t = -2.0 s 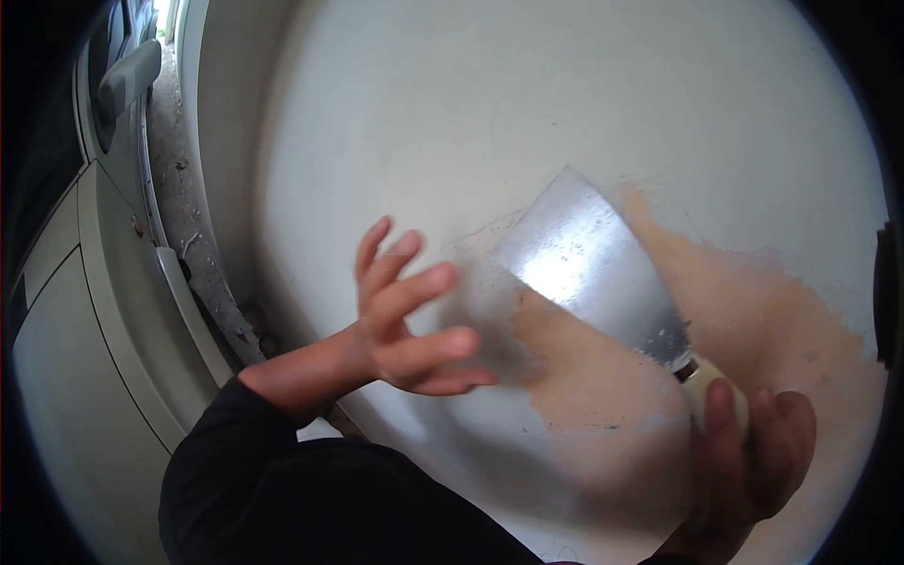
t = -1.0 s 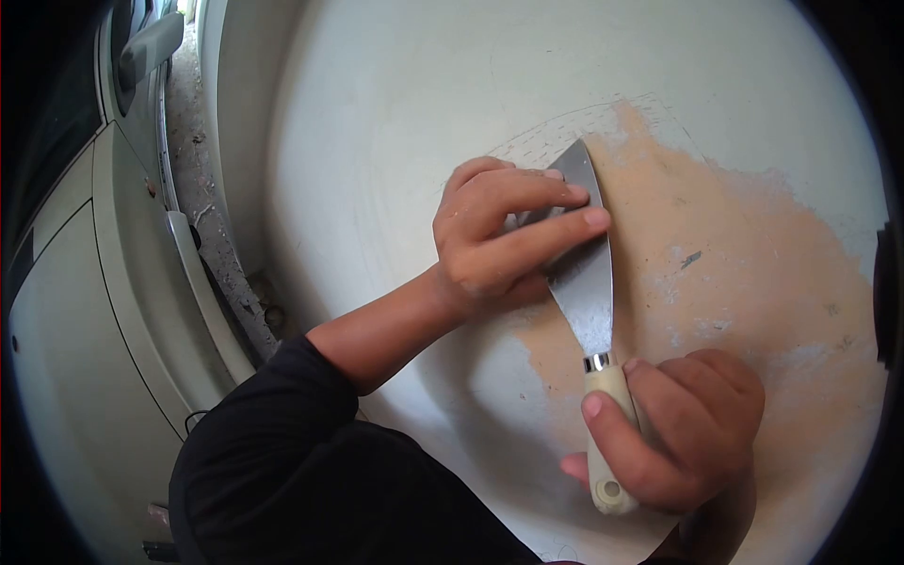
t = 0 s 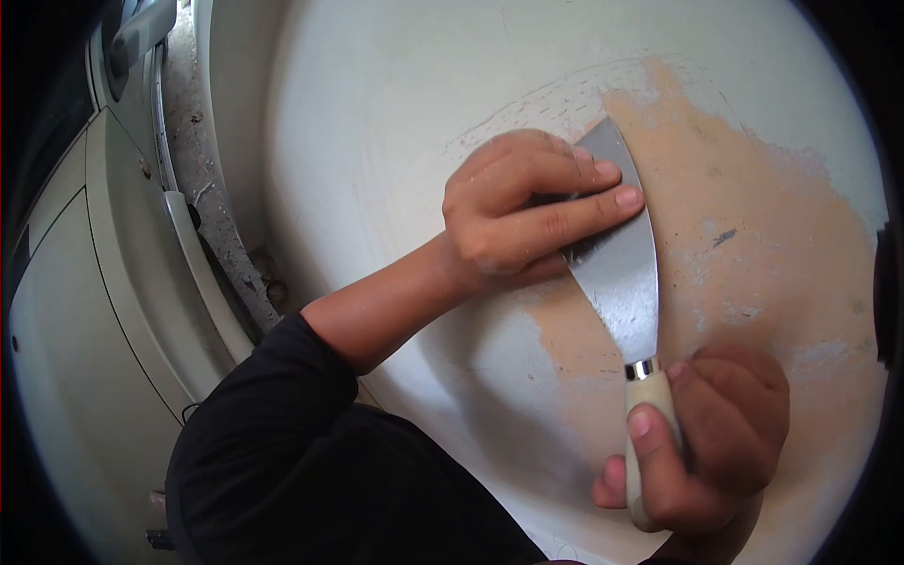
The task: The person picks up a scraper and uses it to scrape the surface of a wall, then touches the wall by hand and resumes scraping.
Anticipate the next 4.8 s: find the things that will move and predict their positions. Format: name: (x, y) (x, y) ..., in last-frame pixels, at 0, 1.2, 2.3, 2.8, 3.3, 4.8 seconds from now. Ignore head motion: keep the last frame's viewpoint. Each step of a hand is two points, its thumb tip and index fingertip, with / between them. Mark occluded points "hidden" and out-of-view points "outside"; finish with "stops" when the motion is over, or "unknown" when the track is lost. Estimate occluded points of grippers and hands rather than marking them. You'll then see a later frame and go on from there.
metal scraper with cream handle: (627, 307) (627, 304) (614, 304) (619, 283) (613, 277) (611, 275)
left hand: (613, 223)/(630, 198) (609, 226)/(626, 196) (602, 225)/(620, 191) (603, 221)/(618, 186) (600, 204)/(614, 165) (593, 198)/(605, 162)
right hand: (605, 462)/(640, 428) (596, 466)/(637, 428) (593, 457)/(629, 417) (601, 444)/(634, 400) (611, 431)/(636, 387) (596, 430)/(628, 382)

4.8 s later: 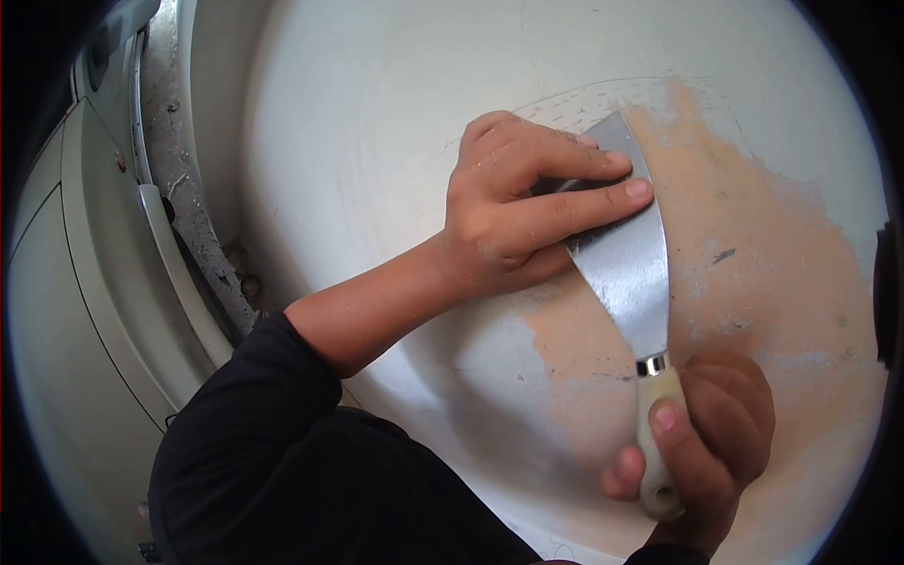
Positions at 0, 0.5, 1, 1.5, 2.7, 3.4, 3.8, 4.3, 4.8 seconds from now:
metal scraper with cream handle: (637, 302) (636, 297) (622, 324) (618, 309) (623, 302) (624, 305) (621, 291) (618, 305) (616, 317)
left hand: (609, 216)/(632, 186) (609, 222)/(631, 192) (605, 234)/(626, 209) (605, 228)/(624, 202) (600, 226)/(620, 191) (599, 217)/(620, 187) (602, 211)/(619, 174) (599, 235)/(623, 211) (600, 235)/(620, 207)
right hand: (623, 448)/(661, 409) (627, 450)/(672, 404) (604, 466)/(643, 433) (598, 455)/(636, 420) (613, 452)/(651, 413) (598, 450)/(633, 422) (601, 431)/(635, 407) (588, 453)/(618, 434) (602, 454)/(639, 420)

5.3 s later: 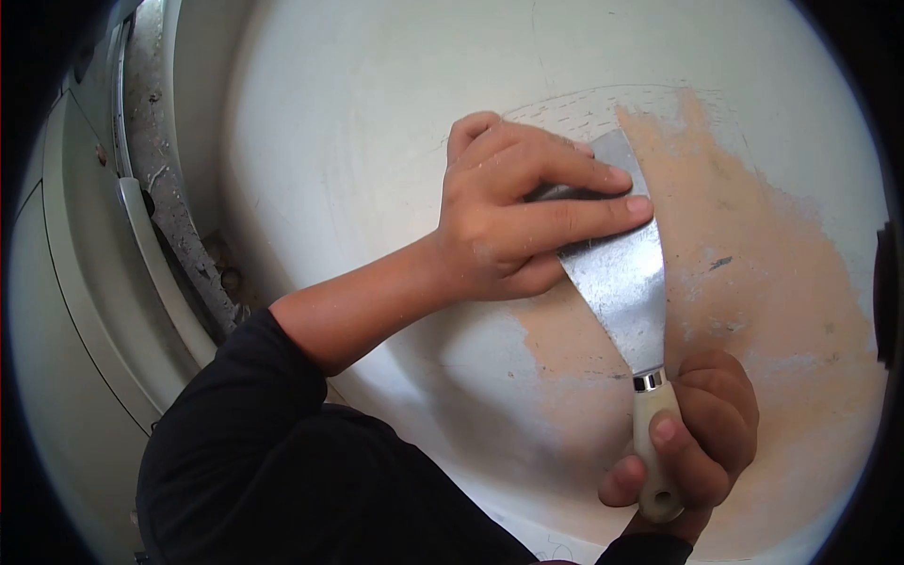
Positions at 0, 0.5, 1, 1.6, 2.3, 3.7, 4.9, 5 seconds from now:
metal scraper with cream handle: (634, 316) (631, 315) (625, 305) (628, 303) (593, 403) (512, 503) (468, 517) (463, 516)
left hand: (600, 237)/(627, 211) (603, 236)/(628, 204) (600, 234)/(627, 201) (597, 224)/(623, 189) (565, 303)/(637, 237) (471, 454)/(508, 420) (538, 475)/(515, 469) (529, 457)/(513, 445)
right hand: (605, 460)/(639, 436) (614, 459)/(653, 431) (603, 448)/(639, 429) (596, 436)/(636, 422) (571, 513)/(604, 511) (507, 548)/(513, 531) (460, 545)/(464, 536) (466, 543)/(465, 535)

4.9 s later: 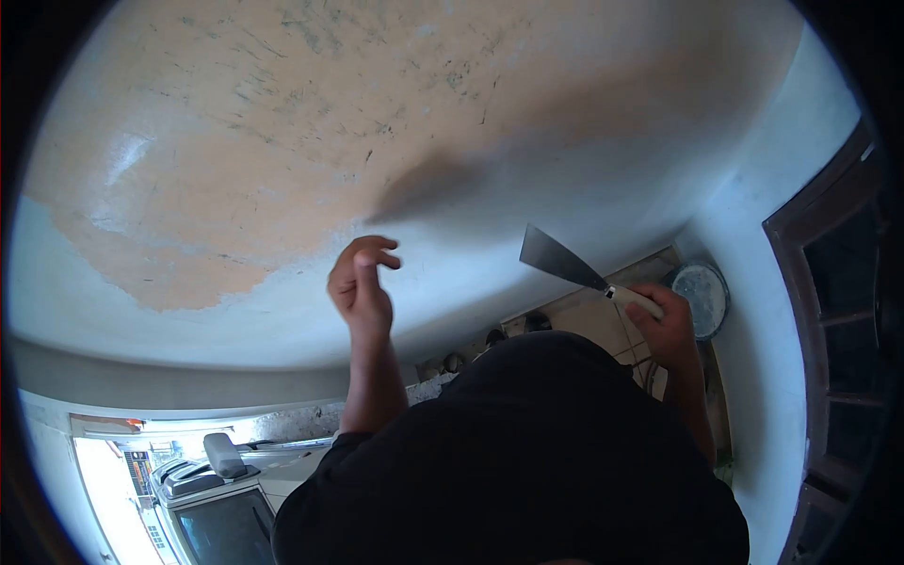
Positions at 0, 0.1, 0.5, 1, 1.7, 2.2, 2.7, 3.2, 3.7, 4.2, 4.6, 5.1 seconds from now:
metal scraper with cream handle: (583, 275) (582, 280) (575, 237) (550, 228) (591, 250) (553, 229) (600, 218) (593, 223) (498, 276) (519, 208) (388, 202) (170, 298)
left hand: (368, 250)/(391, 258) (352, 258)/(363, 259) (339, 261)/(267, 248) (297, 174)/(192, 202) (401, 256)/(357, 216) (481, 291)/(505, 270) (511, 319)/(528, 299) (499, 311)/(515, 290) (455, 314)/(458, 288) (427, 323)/(427, 296) (343, 313)/(323, 309) (204, 293)/(168, 304)
right hand: (625, 306)/(623, 290) (633, 295)/(628, 286) (629, 253)/(613, 250) (606, 246)/(591, 232) (636, 274)/(611, 255) (596, 265)/(600, 241) (631, 266)/(634, 241) (634, 269)/(634, 236) (565, 292)/(570, 256) (571, 243)/(573, 211) (436, 235)/(442, 194) (180, 316)/(163, 306)

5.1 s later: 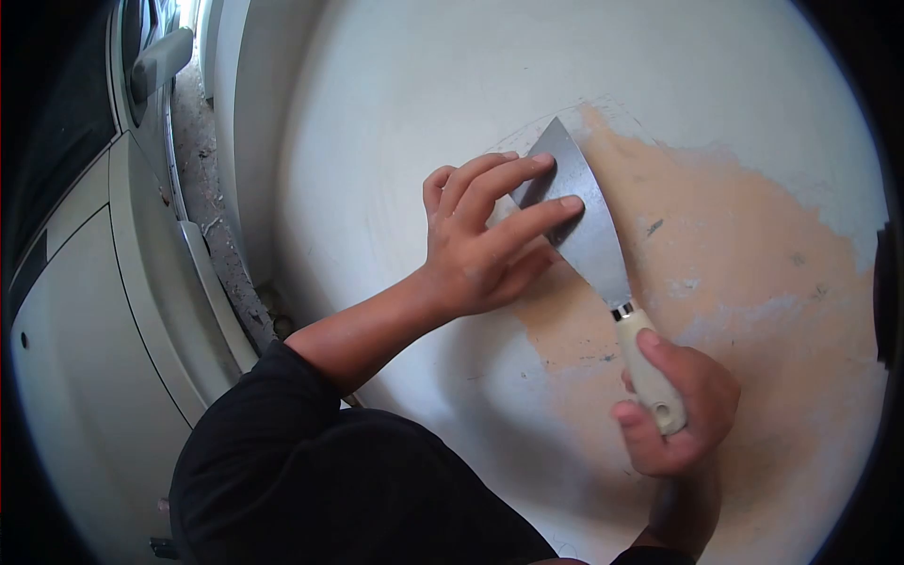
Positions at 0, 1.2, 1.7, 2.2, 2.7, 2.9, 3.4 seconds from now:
metal scraper with cream handle: (599, 266) (571, 276) (576, 281) (576, 276) (574, 278) stops
left hand: (537, 252)/(565, 201) (558, 223)/(560, 192) (560, 230)/(562, 192) (559, 229)/(561, 187) stops
right hand: (616, 394)/(637, 346) (573, 367)/(588, 329) (584, 382)/(595, 345) (583, 377)/(599, 332) (585, 385)/(594, 346) stops

